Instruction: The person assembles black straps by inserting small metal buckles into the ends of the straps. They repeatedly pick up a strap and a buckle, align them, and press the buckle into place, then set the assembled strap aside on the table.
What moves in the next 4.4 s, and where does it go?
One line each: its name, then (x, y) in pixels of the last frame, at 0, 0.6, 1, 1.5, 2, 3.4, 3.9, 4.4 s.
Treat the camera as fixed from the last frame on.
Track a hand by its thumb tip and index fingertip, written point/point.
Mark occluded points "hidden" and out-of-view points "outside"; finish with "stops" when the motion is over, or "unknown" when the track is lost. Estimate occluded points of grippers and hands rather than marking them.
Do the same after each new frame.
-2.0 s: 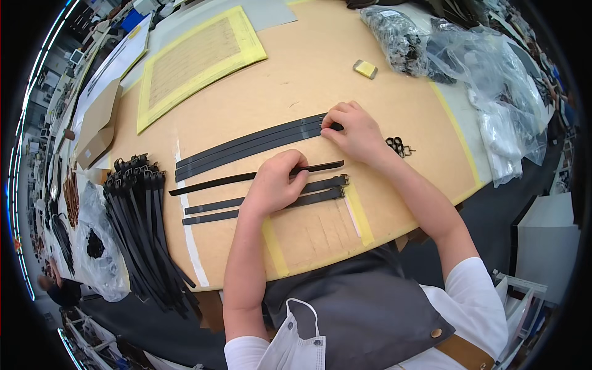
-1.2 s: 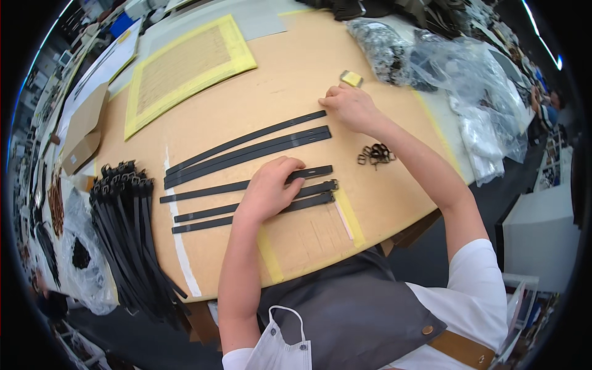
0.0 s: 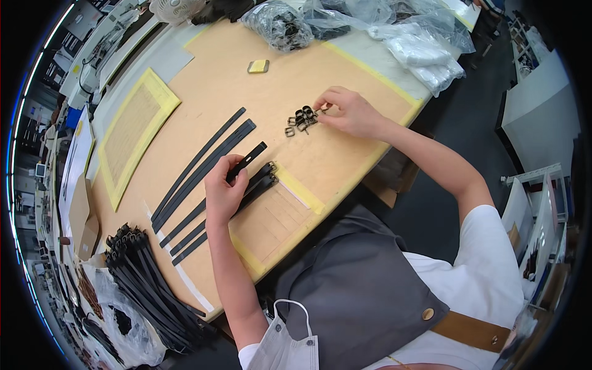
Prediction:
small black keeper loop: hidden (276, 131) (253, 141) (241, 165) (229, 177) (232, 170) (239, 177) (245, 177)
small metal buckle: hidden hidden hidden hidden hidden (264, 147) (255, 163) (254, 166)
left hand: (243, 169)/(241, 160) (244, 169)/(239, 158) (237, 168)/(232, 157) (247, 169)/(238, 159) (242, 173)/(235, 165) (241, 170)/(233, 164) (248, 177)/(242, 170) (255, 178)/(248, 170)
right hand: (322, 115)/(321, 110) (279, 128)/(276, 126) (254, 141)/(249, 134) (247, 153)/(245, 149) (292, 108)/(290, 104) (268, 147)/(268, 144) (257, 162)/(260, 160) (258, 169)/(254, 159)

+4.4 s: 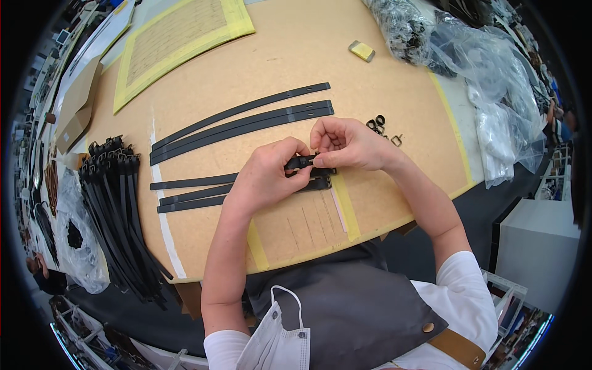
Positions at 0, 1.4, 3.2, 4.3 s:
black leather strap: (234, 179) (229, 176) (236, 184) (219, 188)
small metal buckle: (314, 159) (314, 153) (333, 152) (341, 152)
right hand: (316, 165)/(317, 150) (330, 148)/(315, 140) (312, 160)/(318, 161) (317, 161)/(324, 162)

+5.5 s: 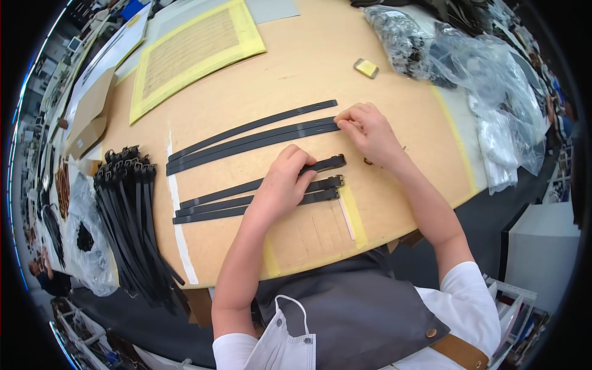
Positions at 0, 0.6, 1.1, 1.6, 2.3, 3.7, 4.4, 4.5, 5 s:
black leather strap: (252, 145) (246, 167) (242, 172) (246, 173) (240, 178) (239, 188) (240, 184) stops
small black keeper loop: hidden hidden (383, 135) (342, 148) (331, 146) (297, 165) (296, 163) (296, 163) (302, 164)
small metal buckle: hidden hidden hidden hidden hidden (366, 163) (350, 150) (349, 150) (345, 155)
left hand: (314, 173)/(309, 165) (304, 163)/(303, 155) (306, 160)/(308, 145) (315, 162)/(316, 149) (307, 159)/(310, 148) (308, 168)/(304, 160) (306, 166)/(301, 158) (306, 166)/(301, 158) (311, 168)/(309, 157)
right hand: (339, 127)/(342, 124) (331, 160)/(335, 151) (385, 137)/(381, 130) (348, 145)/(340, 141) (337, 147)/(328, 138) (373, 165)/(368, 160) (359, 151)/(358, 148) (357, 152)/(357, 149) (350, 157)/(352, 154)

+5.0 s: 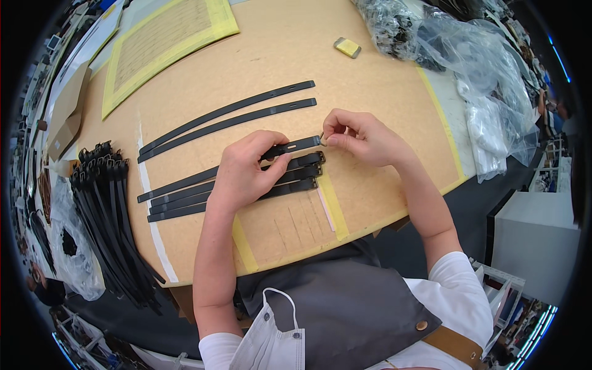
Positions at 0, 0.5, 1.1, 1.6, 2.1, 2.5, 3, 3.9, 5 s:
black leather strap: (216, 172) (224, 174) (227, 182) (223, 175) (214, 178) (227, 182) (225, 182) (225, 183) (227, 171)
small black keeper loop: (276, 151) (287, 165) (292, 167) (285, 159) (278, 155) hidden hidden hidden (304, 145)
small metal buckle: (323, 140) (316, 161) (308, 163) (307, 152) (302, 147) (315, 158) (323, 150) (325, 151) (316, 142)
left hand: (286, 156)/(283, 143) (296, 171)/(295, 158) (300, 174)/(298, 160) (299, 167)/(293, 149) (287, 162)/(282, 150) (299, 174)/(300, 160) (295, 171)/(290, 157) (295, 171)/(291, 158) (281, 156)/(284, 146)
right hand: (329, 142)/(331, 138) (320, 163)/(320, 159) (310, 166)/(312, 157) (308, 150)/(313, 140) (324, 138)/(311, 134) (301, 168)/(302, 167) (304, 160)/(307, 163) (302, 160)/(308, 165) (313, 111)/(314, 99)

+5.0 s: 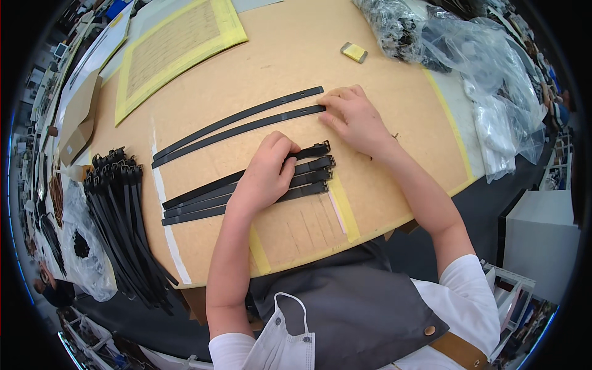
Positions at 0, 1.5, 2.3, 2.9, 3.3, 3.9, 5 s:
black leather strap: (240, 176) (224, 186) stops
black leather strap: (238, 130) (224, 167) (227, 175) (226, 173) (226, 175) (226, 175) (221, 182)
small black keeper loop: hidden (317, 132) (281, 149) (280, 151) (281, 152) (283, 153) (279, 163)
small metal buckle: hidden hidden (372, 151) (378, 152) (384, 158) (375, 161) (309, 155)
left hand: (293, 160)/(295, 151) (293, 149)/(293, 133) (298, 152)/(293, 140) (294, 155)/(290, 145) (293, 156)/(290, 145) (295, 159)/(292, 147) (291, 168)/(286, 157)
right hand: (323, 116)/(324, 104) (318, 125)/(312, 133) (378, 148)/(369, 139) (379, 161)/(380, 150) (387, 159)/(392, 148) (375, 165)/(377, 159) (313, 153)/(312, 156)

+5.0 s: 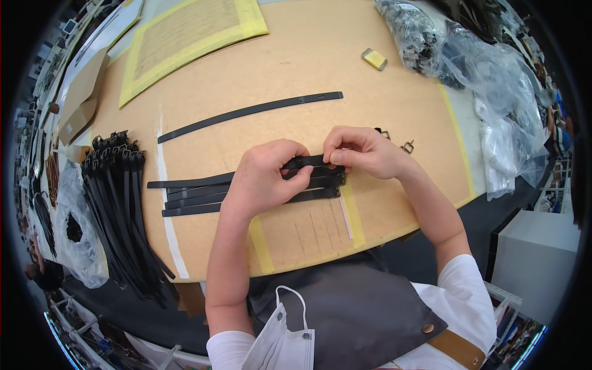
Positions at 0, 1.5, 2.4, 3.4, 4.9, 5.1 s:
black leather strap: (231, 178) (238, 174) (246, 175) (244, 175) (261, 147) (266, 150)
small black keeper loop: (293, 164) hidden hidden hidden (333, 128) (332, 133)
small metal buckle: (326, 159) (321, 154) (336, 160) (343, 156) (348, 125) (346, 132)
left hand: (305, 170)/(302, 158) (310, 167)/(312, 152) (315, 175)/(316, 159) (309, 173)/(307, 162) (237, 181)/(236, 173) (250, 166)/(249, 154)
right hand: (330, 157)/(328, 160) (325, 153)/(325, 144) (319, 167)/(318, 168) (321, 165)/(325, 169) (340, 99)/(336, 83) (335, 111)/(333, 102)

